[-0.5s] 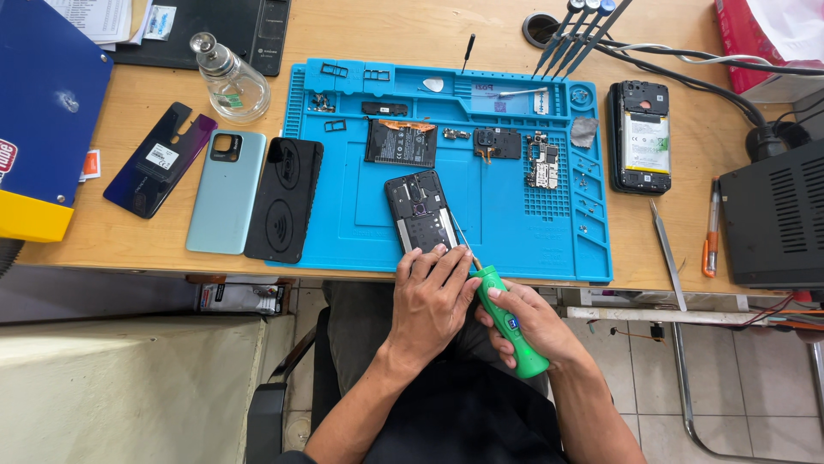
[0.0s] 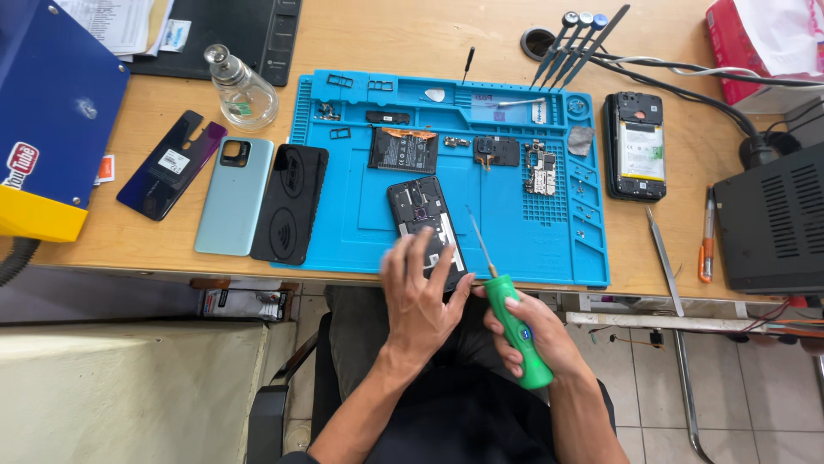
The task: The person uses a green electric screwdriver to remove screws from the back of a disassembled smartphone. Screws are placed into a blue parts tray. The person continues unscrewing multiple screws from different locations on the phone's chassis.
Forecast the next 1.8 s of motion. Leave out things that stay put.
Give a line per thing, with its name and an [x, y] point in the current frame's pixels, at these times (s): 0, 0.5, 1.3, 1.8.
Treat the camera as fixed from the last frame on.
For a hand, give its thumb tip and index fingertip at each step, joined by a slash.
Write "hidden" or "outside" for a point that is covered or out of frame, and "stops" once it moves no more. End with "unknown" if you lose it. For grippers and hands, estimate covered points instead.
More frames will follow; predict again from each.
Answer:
green electric screwdriver: [514, 324] [533, 374] [534, 399] [544, 396]
black smartphone chassis: [426, 227] [456, 232] stops
left hand: [472, 274]/[451, 246] [470, 286]/[465, 236] [438, 255]/[442, 258] [324, 110]/[319, 110]
right hand: [504, 300]/[475, 294] [524, 360]/[492, 341] [522, 388]/[486, 370] [534, 380]/[500, 363]

